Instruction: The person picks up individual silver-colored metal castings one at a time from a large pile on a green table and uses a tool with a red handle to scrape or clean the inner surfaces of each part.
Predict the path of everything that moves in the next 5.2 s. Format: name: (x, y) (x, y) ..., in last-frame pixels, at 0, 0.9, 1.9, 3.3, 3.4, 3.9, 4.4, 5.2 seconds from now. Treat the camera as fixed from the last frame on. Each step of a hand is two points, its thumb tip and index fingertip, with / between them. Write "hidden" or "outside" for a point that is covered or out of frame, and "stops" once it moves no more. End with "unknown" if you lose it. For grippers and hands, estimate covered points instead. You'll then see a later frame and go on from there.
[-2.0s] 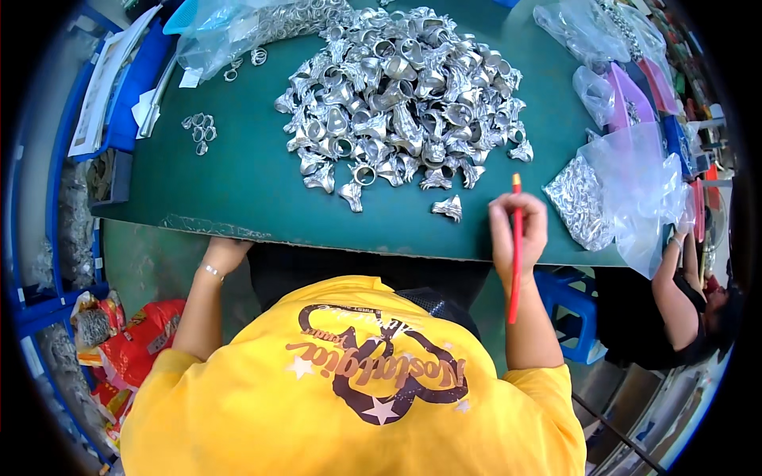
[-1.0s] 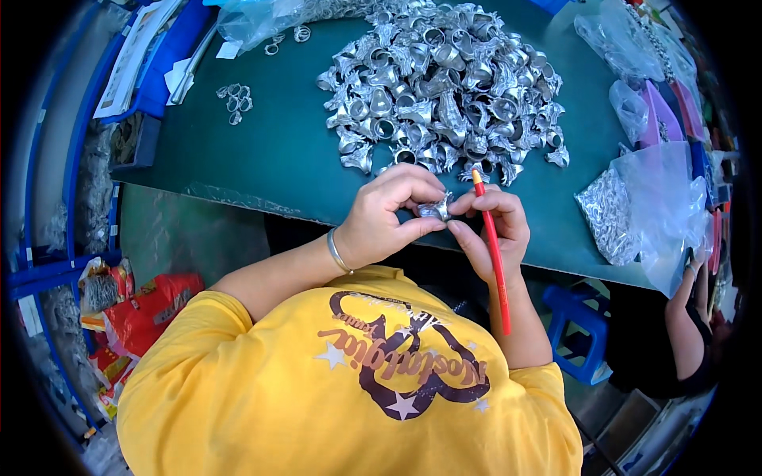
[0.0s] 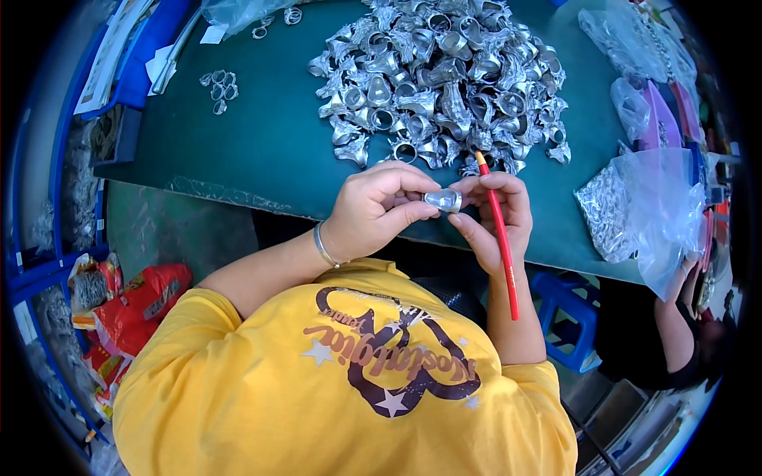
red pencil-like tool: (502, 234) (507, 231) (509, 275) (514, 273) (515, 273) (515, 270) (524, 259) (519, 259)
silver ring casting: (443, 201) (431, 196) (436, 200) (427, 208) (429, 210) (431, 214) stops
right hand: (448, 220)/(480, 177) (475, 196)/(474, 167) (459, 224)/(473, 225) (465, 225)/(480, 225) (465, 225)/(480, 226) (466, 226)/(480, 226) (485, 219)/(495, 216) (470, 220)/(480, 218)

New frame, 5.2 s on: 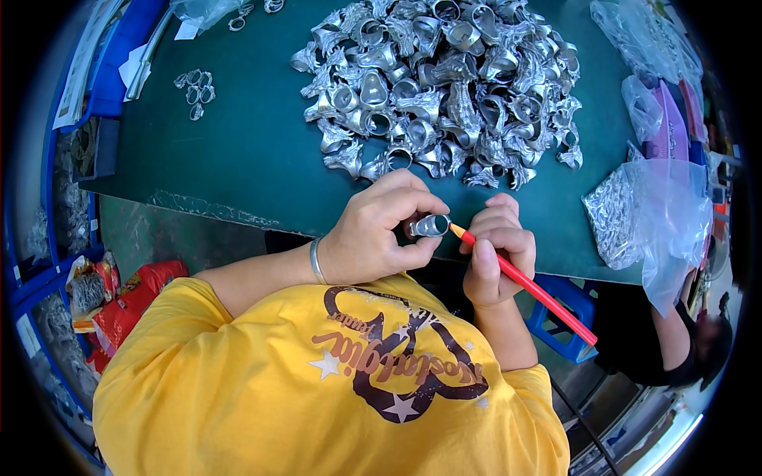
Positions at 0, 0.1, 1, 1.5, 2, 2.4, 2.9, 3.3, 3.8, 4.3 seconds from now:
red pencil-like tool: (525, 282) (528, 282) (490, 270) (485, 259) (500, 262) (484, 255) (497, 267) (501, 250) (500, 211) (474, 211)
silver ring casting: (430, 226) (430, 226) (442, 213) (444, 207) (448, 212) (449, 203) outside hidden hidden hidden
silver ring casting: hidden hidden hidden hidden hidden hidden hidden hidden (489, 158) (441, 175)
left hand: (428, 234)/(441, 208) (429, 235)/(442, 209) (424, 223)/(423, 205) (422, 225)/(440, 194) (424, 197)/(435, 214) (424, 196)/(432, 211) outside outside (461, 170)/(463, 144) (436, 187)/(450, 138)
right hand: (476, 238)/(486, 236) (476, 239)/(486, 236) (443, 232)/(485, 215) (454, 217)/(485, 200) (471, 211)/(487, 202) (448, 220)/(490, 203) (483, 216)/(493, 207) (501, 197)/(519, 193) (487, 165)/(522, 175) (454, 173)/(495, 178)

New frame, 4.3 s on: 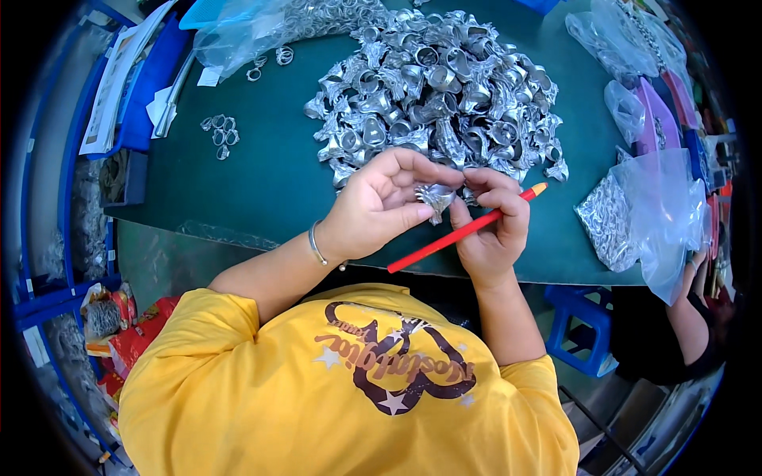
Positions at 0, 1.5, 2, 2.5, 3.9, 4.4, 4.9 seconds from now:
red pencil-like tool: (468, 228) (491, 251) (493, 254) (524, 276) (525, 276) (521, 272) (519, 273)
silver ring casting: (436, 199) (440, 202) (448, 205) (438, 215) (434, 213) (443, 205) (440, 209)
left hand: (431, 209)/(439, 166) (436, 222)/(437, 183) (438, 220)/(441, 192) (437, 219)/(443, 200) (435, 226)/(438, 198) (447, 226)/(440, 185) (448, 227)/(441, 193)
right hand: (449, 197)/(482, 196) (455, 207)/(487, 193) (473, 205)/(488, 185) (480, 238)/(486, 235) (475, 233)/(481, 229) (488, 243)/(491, 230) (474, 240)/(480, 231)

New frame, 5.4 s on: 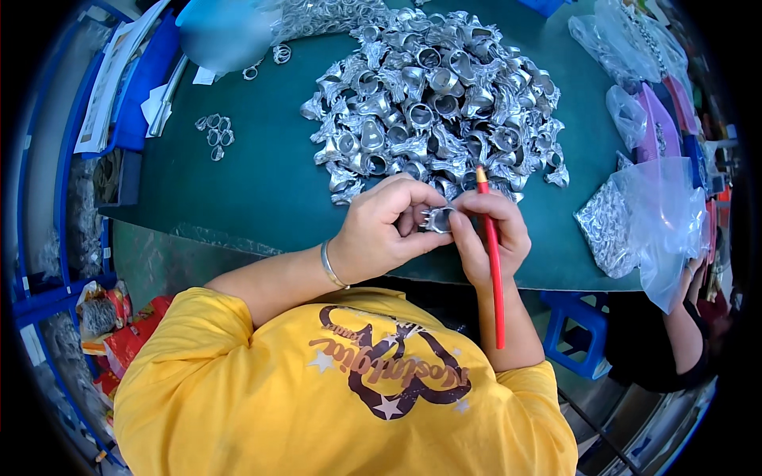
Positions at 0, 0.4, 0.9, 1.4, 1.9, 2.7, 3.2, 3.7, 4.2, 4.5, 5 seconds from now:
red pencil-like tool: (494, 257) (503, 263) (498, 259) (501, 256) (488, 256) (515, 282) (516, 280) (462, 246) (522, 270) (519, 271) (513, 262)
silver ring casting: (437, 220) (450, 205) hidden hidden hidden hidden hidden hidden hidden hidden hidden
silver ring casting: hidden hidden hidden hidden (443, 191) (426, 201) (427, 207) stops
left hand: (439, 239)/(437, 203) (432, 218)/(442, 185) outside (413, 163)/(398, 141) (437, 206)/(427, 187) (426, 220)/(429, 185) (433, 222)/(435, 191) (425, 218)/(425, 187) (427, 222)/(430, 196) (422, 219)/(428, 200) (431, 230)/(427, 197)
right hand: (449, 214)/(465, 202) (461, 215)/(479, 209) (478, 201)/(485, 199) (478, 197)/(486, 195) (452, 206)/(482, 196) (474, 241)/(478, 234) (473, 234)/(483, 231) (439, 209)/(452, 202) (481, 226)/(488, 194) (471, 233)/(476, 232) (488, 220)/(495, 204)

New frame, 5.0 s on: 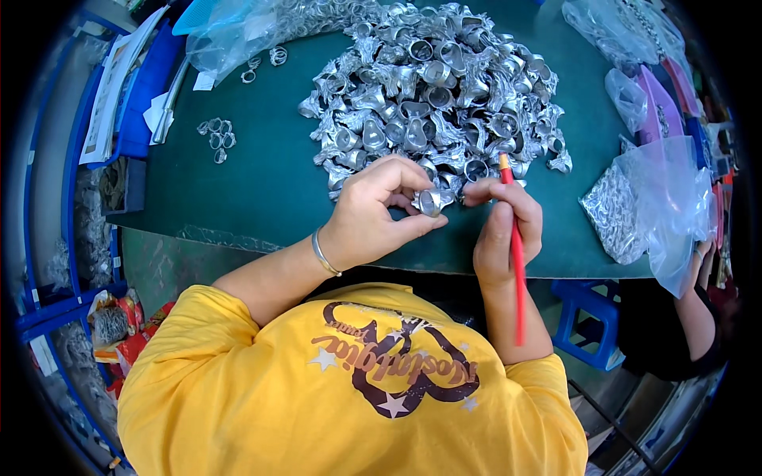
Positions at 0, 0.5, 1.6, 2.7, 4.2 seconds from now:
red pencil-like tool: (517, 249) (494, 238) (491, 244) (512, 245) (519, 244)
silver ring casting: (429, 201) (438, 194) (439, 187) outside hidden
left hand: (433, 221)/(427, 188) (429, 223)/(418, 170) (423, 201)/(418, 175) outside (416, 187)/(422, 160)
right hand: (490, 207)/(495, 191) (449, 203)/(469, 186) (448, 205)/(464, 191) (494, 190)/(503, 182) (463, 199)/(467, 198)

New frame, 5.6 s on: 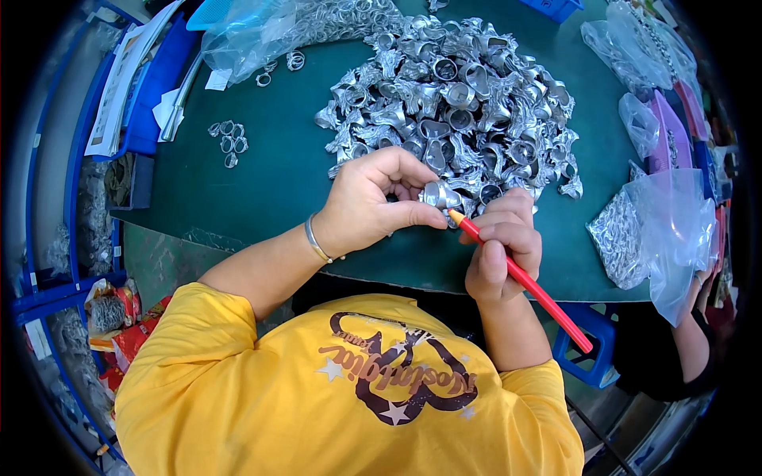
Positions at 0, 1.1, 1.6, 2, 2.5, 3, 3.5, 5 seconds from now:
red pencil-like tool: (524, 278) (507, 251) (500, 243) (505, 246) (494, 245) (486, 246) (483, 246) (521, 267)
silver ring casting: (437, 196) (426, 145) outside hidden hidden hidden hidden hidden
silver ring casting: hidden hidden hidden hidden hidden (393, 161) (435, 186) (429, 196)
left hand: (435, 220)/(431, 180) (394, 131)/(424, 157) outside (366, 113)/(367, 94) (376, 185)/(379, 169) (401, 161)/(402, 152) (439, 208)/(450, 157) (436, 211)/(443, 181)
right hand: (486, 240)/(491, 232) (496, 191)/(496, 181) (487, 188)/(484, 181) (492, 188)/(489, 180) (473, 190)/(475, 184) (457, 195)/(471, 185) (448, 201)/(470, 181) (475, 221)/(478, 219)

